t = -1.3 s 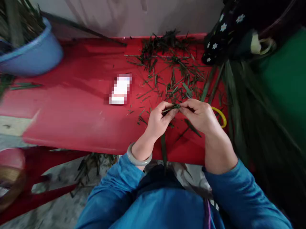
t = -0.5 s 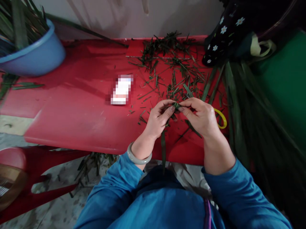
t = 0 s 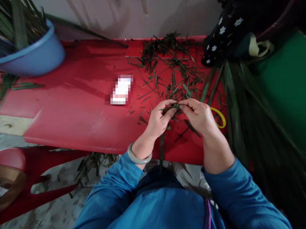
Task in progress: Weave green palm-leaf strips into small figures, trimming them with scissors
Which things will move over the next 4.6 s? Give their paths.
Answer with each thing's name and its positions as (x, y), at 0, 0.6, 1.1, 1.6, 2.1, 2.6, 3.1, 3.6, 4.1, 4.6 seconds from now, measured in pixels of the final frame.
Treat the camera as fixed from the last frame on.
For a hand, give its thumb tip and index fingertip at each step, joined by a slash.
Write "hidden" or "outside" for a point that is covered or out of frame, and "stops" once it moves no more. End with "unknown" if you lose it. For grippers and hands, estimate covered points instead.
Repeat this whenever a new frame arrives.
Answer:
woven green palm-leaf figure: (175, 109) (174, 109) (173, 108) (174, 109) (171, 108) (163, 110) (154, 110) (154, 110) (155, 111) (162, 111)
left hand: (178, 110)/(176, 104) (176, 108)/(176, 102) (174, 106)/(175, 102) (177, 109)/(178, 104) (173, 105)/(173, 103) (163, 100)/(165, 97) (148, 93)/(152, 91) (148, 95)/(152, 93) (150, 96)/(155, 96) (161, 103)/(163, 97)
right hand: (180, 106)/(175, 105) (179, 107)/(177, 106) (178, 109)/(175, 103) (179, 108)/(175, 108) (179, 109)/(175, 110) (185, 102)/(181, 96) (160, 126)/(161, 130) (161, 122)/(161, 126) (162, 129)/(162, 133) (168, 123)/(162, 121)

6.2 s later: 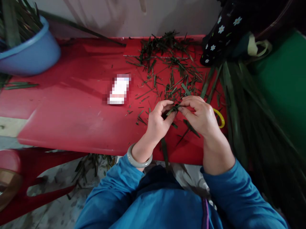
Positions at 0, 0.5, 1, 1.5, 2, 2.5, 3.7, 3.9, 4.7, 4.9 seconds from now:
woven green palm-leaf figure: (174, 111) (175, 110) (172, 110) (171, 114) (173, 122) (178, 127) (181, 129) (181, 129) (183, 132) (185, 132)
scissors with red and yellow handles: (219, 114) (219, 114) (201, 112) (214, 110) (224, 164) (225, 166) (229, 169) (230, 170) stops
left hand: (175, 113)/(174, 104) (178, 113)/(177, 104) (171, 109)/(172, 105) (168, 113)/(170, 110) (171, 125)/(175, 120) (176, 132)/(179, 125) (175, 133)/(178, 125) (176, 135)/(178, 127) (181, 137)/(186, 132) (180, 137)/(185, 131)
right hand: (180, 108)/(177, 108) (180, 107)/(176, 106) (200, 117)/(201, 113) (215, 121)/(216, 111) (215, 177)/(206, 146) (215, 174)/(204, 145) (224, 180)/(205, 151) (226, 182)/(206, 152) (223, 176)/(207, 151) (222, 177)/(208, 151)

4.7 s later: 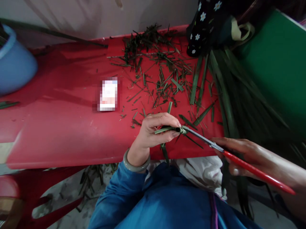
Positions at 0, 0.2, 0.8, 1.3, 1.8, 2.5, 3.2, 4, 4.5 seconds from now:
woven green palm-leaf figure: (179, 130) (180, 130) (171, 116) (167, 111) (166, 109) (169, 110) (172, 116) (169, 111) (163, 109)
scissors with red and yellow handles: (231, 156) (231, 157) (197, 117) stops
left hand: (177, 136)/(181, 130) (177, 135)/(180, 129) (169, 118)/(167, 112) (165, 114)/(163, 108) (164, 108)/(164, 105) (168, 108)/(169, 108) (172, 113)/(173, 114) (169, 109)/(167, 106) (163, 106)/(163, 100)
right hand: (224, 166)/(206, 143) (223, 167)/(206, 143) (208, 117)/(199, 113) (173, 110)/(170, 109) (168, 106)/(168, 107) (173, 106)/(172, 108) (173, 113)/(176, 112) (172, 105)/(170, 107) (167, 109)/(163, 104)

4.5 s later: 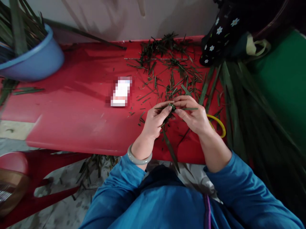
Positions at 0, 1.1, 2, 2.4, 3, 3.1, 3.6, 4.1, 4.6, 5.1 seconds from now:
woven green palm-leaf figure: (172, 111) (155, 112) (157, 111) (155, 109) (160, 108) (160, 108) (160, 109) (161, 108) (174, 111) (173, 110)
left hand: (172, 108)/(172, 103) (149, 98)/(154, 95) (153, 100)/(157, 100) (150, 98)/(153, 94) (158, 102)/(161, 103) (158, 103)/(159, 101) (158, 102)/(158, 101) (159, 102)/(162, 104) (175, 111)/(175, 108) (174, 112)/(173, 109)
right hand: (176, 112)/(172, 106) (159, 123)/(158, 126) (164, 136)/(163, 140) (163, 125)/(159, 124) (161, 123)/(163, 125) (161, 123)/(163, 125) (166, 128)/(161, 127) (170, 116)/(167, 112) (177, 107)/(176, 105) (177, 107)/(177, 107)

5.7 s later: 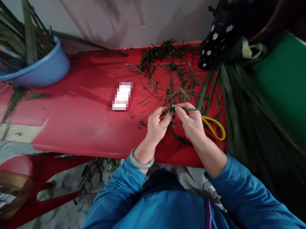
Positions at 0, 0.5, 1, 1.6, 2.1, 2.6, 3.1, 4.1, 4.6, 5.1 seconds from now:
woven green palm-leaf figure: (172, 113) (172, 113) (174, 116) (173, 120) (168, 117) (174, 111) (168, 115) (168, 118) (168, 120) (167, 123)
left hand: (173, 113)/(172, 112) (168, 111)/(170, 110) (170, 112)/(170, 112) (167, 111)/(166, 113) (162, 107)/(162, 110) (177, 121)/(168, 106) (167, 113)/(167, 109) (167, 109)/(170, 112) (168, 111)/(172, 114) (168, 113)/(171, 113)
right hand: (176, 107)/(175, 110) (174, 110)/(172, 107) (170, 116)/(173, 113) (169, 121)/(174, 117) (172, 117)/(171, 111) (175, 109)/(181, 106) (185, 103)/(181, 101) (176, 112)/(172, 108) (175, 114)/(171, 110) (174, 116)/(169, 113)

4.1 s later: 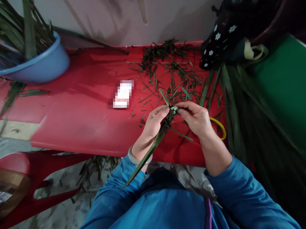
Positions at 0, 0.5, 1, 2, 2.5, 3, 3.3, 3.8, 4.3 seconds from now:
left hand: (169, 108)/(172, 110) (171, 109)/(174, 113) (171, 111)/(173, 112) (171, 110)/(172, 111) (171, 111)/(172, 111) (169, 107)/(166, 113) (176, 114)/(173, 112) (176, 113)/(172, 114) (177, 113)/(173, 112)
right hand: (178, 111)/(174, 107) (177, 112)/(173, 109) (176, 115)/(171, 111) (176, 113)/(172, 111) (175, 115)/(171, 113) (176, 111)/(173, 110) (177, 111)/(176, 112) (177, 110)/(177, 110) (178, 109)/(177, 110)

